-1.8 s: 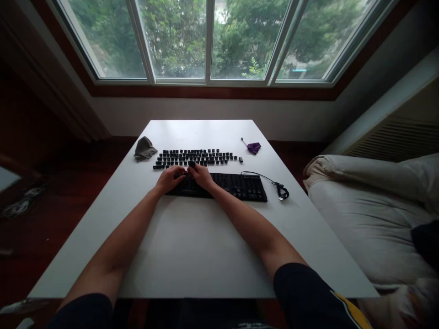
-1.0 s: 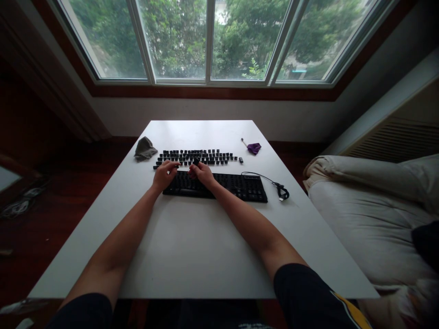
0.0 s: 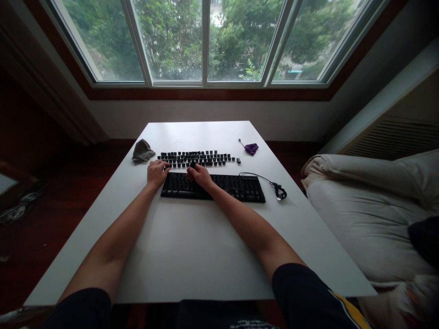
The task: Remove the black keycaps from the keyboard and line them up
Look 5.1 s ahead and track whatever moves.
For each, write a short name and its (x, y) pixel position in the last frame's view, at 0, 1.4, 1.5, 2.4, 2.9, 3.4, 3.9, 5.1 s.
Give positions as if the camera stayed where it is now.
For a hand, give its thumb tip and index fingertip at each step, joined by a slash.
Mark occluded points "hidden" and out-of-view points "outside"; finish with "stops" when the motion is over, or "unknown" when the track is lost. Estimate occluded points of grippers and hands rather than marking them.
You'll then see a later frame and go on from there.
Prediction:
wire keycap puller: (193, 165) (189, 169) (189, 169) (193, 164) (188, 173) (193, 175) (196, 175) (197, 174)
left hand: (169, 168)/(169, 166) (168, 171)/(169, 168) (168, 171)/(169, 168) (182, 178)/(184, 178) (182, 177)/(184, 176) (182, 177)/(184, 176) (181, 183)/(188, 181) (186, 189)/(186, 186)
right hand: (188, 168)/(189, 172) (186, 173)/(187, 177) (186, 173)/(187, 177) (188, 165)/(188, 171) (185, 181)/(189, 183) (184, 187)/(189, 189) (188, 192)/(187, 190) (191, 183)/(191, 182)

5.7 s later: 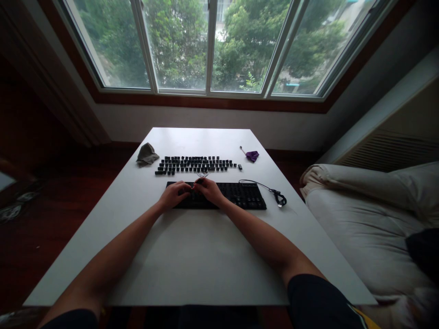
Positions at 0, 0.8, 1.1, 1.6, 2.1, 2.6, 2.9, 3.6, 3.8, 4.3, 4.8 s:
black keycap: hidden hidden (192, 188) (187, 187) (174, 170) (176, 169) (177, 170) (176, 170) (176, 170) (176, 170) hidden
left hand: (189, 194)/(191, 190) (189, 195)/(192, 191) (190, 195)/(194, 191) (187, 190)/(189, 186) (175, 173)/(175, 169) (177, 171)/(178, 168) (178, 173)/(179, 170) (178, 173)/(178, 170) (178, 173)/(178, 170) (178, 173)/(178, 169) (185, 180)/(186, 180)

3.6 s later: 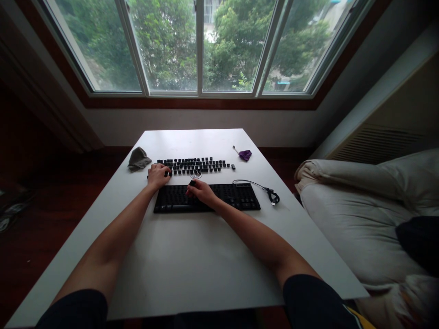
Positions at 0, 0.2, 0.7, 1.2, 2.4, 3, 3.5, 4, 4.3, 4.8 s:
left hand: (170, 176)/(170, 173) (170, 177)/(170, 173) (170, 176)/(170, 172) (176, 183)/(178, 183) (180, 189)/(180, 187) (181, 188)/(183, 187) (185, 192)/(187, 188) (181, 190)/(182, 188) stops
right hand: (187, 188)/(190, 189) (188, 188)/(190, 189) (188, 187)/(189, 189) (187, 188)/(189, 189) (187, 187)/(188, 189) (187, 189)/(189, 189) (192, 183)/(193, 185) (194, 181)/(194, 185) (192, 184)/(192, 185) (186, 189)/(185, 189)

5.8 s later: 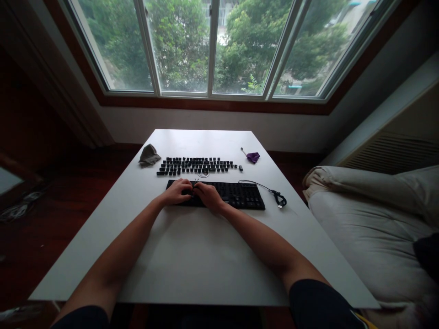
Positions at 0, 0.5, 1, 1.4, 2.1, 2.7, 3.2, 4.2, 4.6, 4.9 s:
right hand: (195, 190)/(193, 191) (200, 182)/(199, 185) stops

